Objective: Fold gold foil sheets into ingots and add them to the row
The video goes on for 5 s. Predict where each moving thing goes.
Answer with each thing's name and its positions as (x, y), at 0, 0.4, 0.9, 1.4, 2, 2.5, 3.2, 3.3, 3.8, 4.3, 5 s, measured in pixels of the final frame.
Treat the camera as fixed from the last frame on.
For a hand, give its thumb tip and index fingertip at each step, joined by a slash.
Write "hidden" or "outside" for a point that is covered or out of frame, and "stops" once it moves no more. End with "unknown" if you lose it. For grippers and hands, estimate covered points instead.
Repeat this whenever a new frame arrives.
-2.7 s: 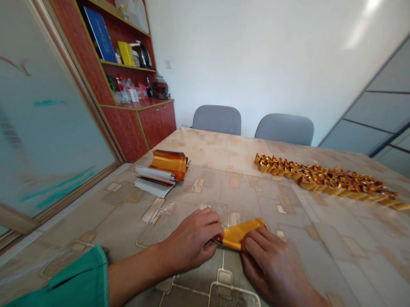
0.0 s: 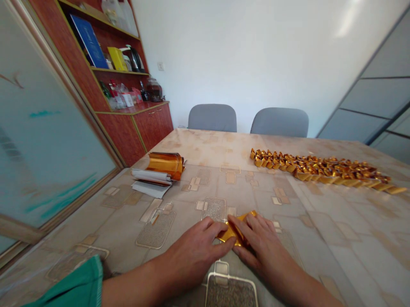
gold foil sheet: (234, 229) (236, 228) (234, 230) (231, 230) (237, 228) (243, 227) (229, 250) (229, 249) (229, 239) (227, 241) (226, 244)
left hand: (221, 253)/(238, 241) (222, 259)/(238, 244) (218, 258)/(236, 247) (208, 253)/(223, 242) (228, 251)/(229, 247) (225, 224)/(222, 230) (235, 225)/(232, 228) (239, 225)/(236, 227) (216, 260)/(223, 267) (219, 289)/(235, 278) (218, 291)/(234, 276)
right hand: (234, 241)/(227, 220) (236, 244)/(227, 228) (237, 236)/(228, 224) (235, 238)/(228, 226) (236, 239)/(229, 229) (255, 233)/(248, 235) (244, 269)/(235, 278) (239, 269)/(232, 279) (232, 259)/(231, 259) (234, 250)/(228, 244) (230, 246)/(230, 251)

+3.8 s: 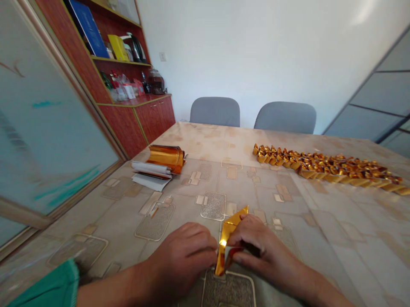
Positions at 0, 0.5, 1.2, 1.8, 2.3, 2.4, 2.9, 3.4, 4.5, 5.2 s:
gold foil sheet: (228, 235) (227, 237) (225, 239) (226, 239) (228, 239) (229, 238) (230, 236) (236, 237) (229, 234) (237, 228)
left hand: (214, 255)/(221, 262) (217, 284)/(233, 274) (215, 286)/(232, 271) (214, 287)/(228, 274) (218, 281)/(229, 273) (217, 283)/(231, 273) (215, 280)/(231, 264) (237, 244)/(230, 245) (228, 216)/(226, 237) (229, 223)/(237, 225)
right hand: (231, 254)/(230, 254) (233, 245)/(227, 240) (229, 241)/(229, 247) (230, 244)/(231, 248) (230, 244)/(232, 243) (233, 244)/(233, 243) (237, 243)/(241, 250) (234, 225)/(232, 226) (255, 210)/(251, 212) (229, 239)/(225, 237)

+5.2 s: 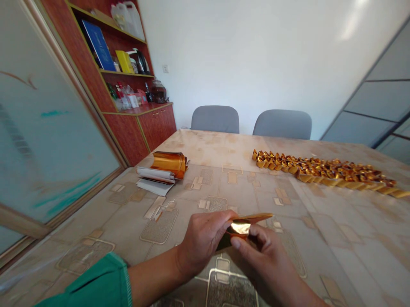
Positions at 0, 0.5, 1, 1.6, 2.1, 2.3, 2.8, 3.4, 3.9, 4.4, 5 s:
gold foil sheet: (238, 229) (241, 236) (242, 234) (247, 231) (239, 233) (239, 234) (241, 232) (242, 233) (247, 233) (247, 235) (249, 244)
left hand: (231, 224)/(238, 226) (235, 223)/(238, 236) (246, 254)/(243, 233) (230, 255)/(229, 250) (228, 247)/(227, 248) (226, 244)/(225, 247) (233, 247)/(239, 242) (226, 262)/(239, 253) (244, 247)/(239, 242) (239, 238)/(244, 220) (238, 246)/(236, 250)
right hand: (231, 239)/(227, 239) (250, 230)/(248, 222) (253, 217)/(257, 222) (254, 212)/(255, 216) (240, 242)/(249, 249) (242, 236)/(249, 246) (241, 238)/(246, 238) (247, 240)/(248, 240) (253, 225)/(251, 228) (257, 222)/(258, 228) (258, 248)/(258, 255)

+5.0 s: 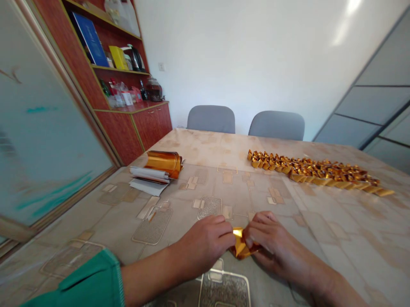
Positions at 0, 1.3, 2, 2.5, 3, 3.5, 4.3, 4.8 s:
gold foil sheet: (242, 243) (237, 235) (236, 235) (238, 234) (236, 237) (235, 236) (232, 235) (237, 233)
left hand: (232, 245)/(229, 249) (221, 253)/(234, 248) (222, 253)/(238, 243) (223, 257)/(238, 248) (224, 259)/(237, 245) (218, 256)/(233, 241) (218, 255)/(230, 244) (226, 251)/(229, 252)
right hand: (251, 246)/(250, 253) (243, 229)/(246, 235) (242, 229)/(245, 234) (241, 230)/(244, 230) (239, 229)/(242, 231) (238, 237)/(242, 231) stops

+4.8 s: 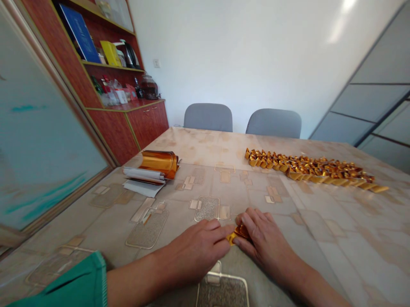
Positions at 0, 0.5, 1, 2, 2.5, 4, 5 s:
gold foil sheet: (236, 234) (236, 236) (240, 234) (239, 242) (236, 234) (226, 236) (223, 225)
left hand: (224, 252)/(228, 253) (216, 255)/(236, 246) (234, 245)/(232, 242) (227, 245)/(222, 259) (234, 239)/(228, 246) (228, 232)/(227, 223) (232, 237)/(233, 235)
right hand: (236, 236)/(240, 231) (243, 222)/(242, 226) (246, 225)/(245, 227) (251, 228)/(255, 235) (240, 235)/(233, 242) (243, 254)/(227, 246) (234, 235)/(233, 250)

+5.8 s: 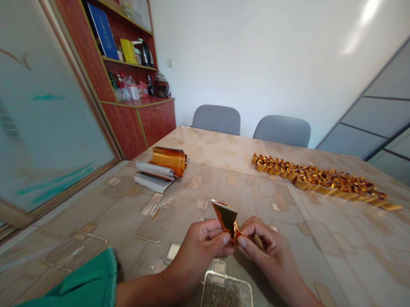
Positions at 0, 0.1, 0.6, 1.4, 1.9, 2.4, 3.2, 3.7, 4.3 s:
gold foil sheet: (229, 225) (229, 225) (234, 229) (233, 231) (230, 227) (229, 226) (227, 226) (232, 227) (240, 220)
left hand: (243, 236)/(242, 235) (243, 236)/(244, 236) (243, 242)/(250, 243) (244, 242)/(236, 236) (239, 234)/(233, 230) (238, 233)/(231, 225) (239, 246)/(233, 224) (245, 244)/(235, 220) (238, 242)/(232, 212)
right hand: (238, 236)/(241, 248) (238, 233)/(244, 247) (237, 240)/(245, 250) (234, 240)/(245, 250) (241, 237)/(242, 250) (238, 238)/(241, 254) (241, 239)/(245, 253) (242, 237)/(247, 251) (247, 231)/(252, 245)

